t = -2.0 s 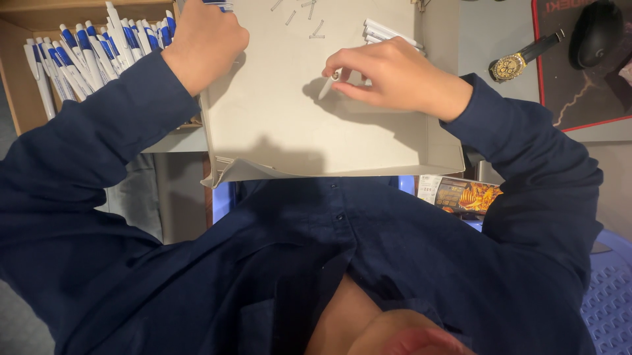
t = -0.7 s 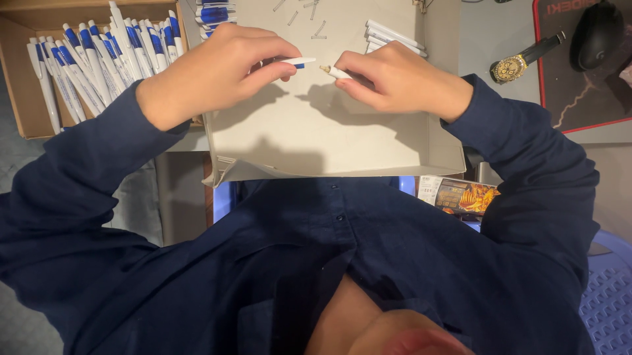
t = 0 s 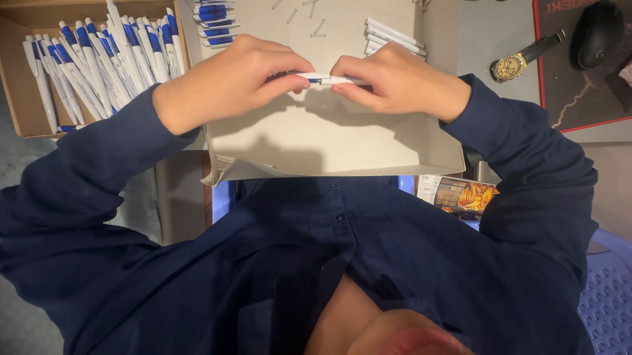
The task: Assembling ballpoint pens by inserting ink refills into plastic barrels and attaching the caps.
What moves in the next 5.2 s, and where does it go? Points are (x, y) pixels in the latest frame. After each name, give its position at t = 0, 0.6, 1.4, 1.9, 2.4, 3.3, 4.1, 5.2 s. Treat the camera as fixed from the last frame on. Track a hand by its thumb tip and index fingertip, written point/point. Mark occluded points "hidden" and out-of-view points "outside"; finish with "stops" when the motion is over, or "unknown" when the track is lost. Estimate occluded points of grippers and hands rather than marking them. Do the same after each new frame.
white pen barrel: (354, 82) (358, 94) (358, 107) (339, 111) (350, 105) (347, 107) stops
blue and white pen cap: (309, 79) (318, 94) (314, 107) (284, 114) (298, 114) stops
left hand: (307, 85)/(309, 81) (319, 99)/(323, 101) (328, 114)/(329, 112) (290, 116)/(300, 110) (306, 115)/(315, 107) (307, 111)/(313, 106) (307, 113)/(315, 104) (307, 116)/(313, 105)
right hand: (340, 87)/(342, 85) (339, 97)/(343, 98) (340, 108)/(347, 96) (379, 103)/(369, 105) (383, 104)/(370, 100) (378, 109)/(367, 107) (380, 108)/(383, 122) (379, 107)/(384, 120)

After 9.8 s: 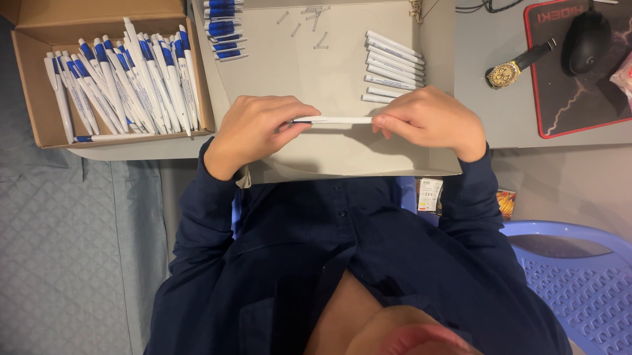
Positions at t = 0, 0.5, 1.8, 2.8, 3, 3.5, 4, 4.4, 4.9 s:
white pen barrel: (346, 120) (349, 116) (350, 117) (350, 115) (347, 116) (339, 120) (344, 118) (347, 122) (291, 108)
blue and white pen cap: (300, 120) (299, 120) (299, 119) (300, 118) (299, 116) (287, 114) (299, 113) (306, 117) (230, 80)
left hand: (307, 121)/(319, 116) (308, 121)/(317, 114) (310, 121)/(318, 112) (311, 120)/(319, 110) (310, 118)/(316, 109) (299, 119)/(300, 109) (305, 119)/(307, 107) (312, 124)/(317, 111) (231, 80)/(236, 65)
right hand: (375, 118)/(389, 136) (375, 118)/(383, 126) (374, 120)/(386, 130) (376, 116)/(379, 124) (376, 116)/(382, 127) (378, 116)/(387, 133) (374, 127)/(377, 122) (377, 125)/(377, 134) (375, 122)/(374, 126)

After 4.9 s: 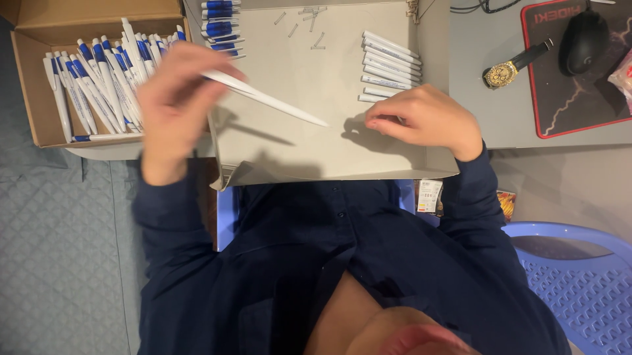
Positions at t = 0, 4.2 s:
left hand: (226, 80)/(230, 64) (186, 101)/(145, 141)
right hand: (371, 122)/(371, 126) (611, 163)/(611, 141)

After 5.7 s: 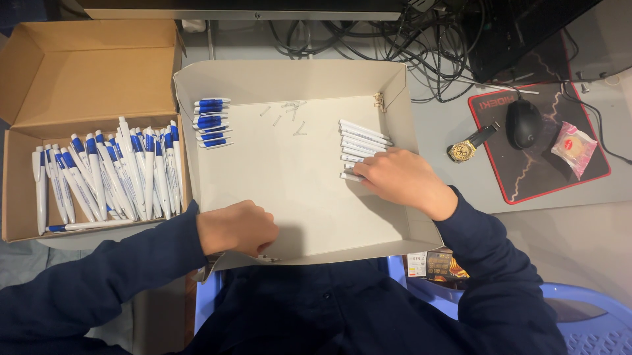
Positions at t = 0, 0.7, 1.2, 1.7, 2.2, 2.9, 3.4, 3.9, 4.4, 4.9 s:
white pen barrel: (357, 177) (357, 177) (358, 185) (357, 183) (356, 183) (373, 166) (366, 170) (373, 172) (388, 167) (382, 167)
thin ink refill: (261, 258) (268, 174) (274, 110) hidden hidden (293, 128) (317, 164) (325, 155) (323, 153) (325, 158)
small metal spring: hidden hidden hidden hidden hidden hidden (340, 168) (341, 161) stops
left hand: (252, 241)/(249, 244) (264, 204)/(262, 200) (270, 123)/(264, 117) (271, 126)/(264, 120) (272, 122)/(265, 122) (292, 137)/(289, 125) (314, 168)/(312, 161) (323, 166)/(314, 162) (317, 157)/(302, 165) (321, 160)/(302, 168)
right hand: (365, 180)/(367, 175) (367, 182)/(370, 177) (366, 189)/(367, 182) (363, 187)/(364, 184) (362, 186)/(364, 184) (368, 168)/(368, 166) (347, 171)/(343, 168) (349, 166)/(345, 166) (361, 156)/(356, 158) (354, 156)/(350, 159)

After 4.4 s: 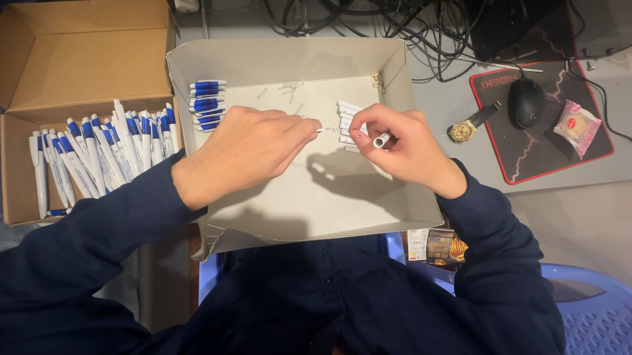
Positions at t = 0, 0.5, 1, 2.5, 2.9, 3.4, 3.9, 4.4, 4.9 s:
white pen barrel: (383, 140) (378, 141) (361, 138) (346, 149) (346, 150) (350, 149) (340, 148) (326, 170) (316, 165)
thin ink refill: (318, 130) (319, 135) (312, 136) (320, 147) (319, 144) (303, 133) hidden hidden hidden
left hand: (312, 134)/(296, 143) (316, 136)/(297, 146) (318, 140)/(308, 137) (321, 149)/(317, 147) (325, 159)/(331, 132) (305, 125)/(297, 108) (305, 133)/(310, 122) (315, 168)/(314, 167) (310, 176)/(310, 175)
right hand: (357, 133)/(351, 135) (350, 133)/(345, 136) (339, 142)/(333, 134) (334, 151)/(320, 150) (333, 155)/(326, 152) (335, 152)/(323, 143) (332, 155)/(320, 149) (329, 170)/(331, 174) (341, 155)/(343, 145)

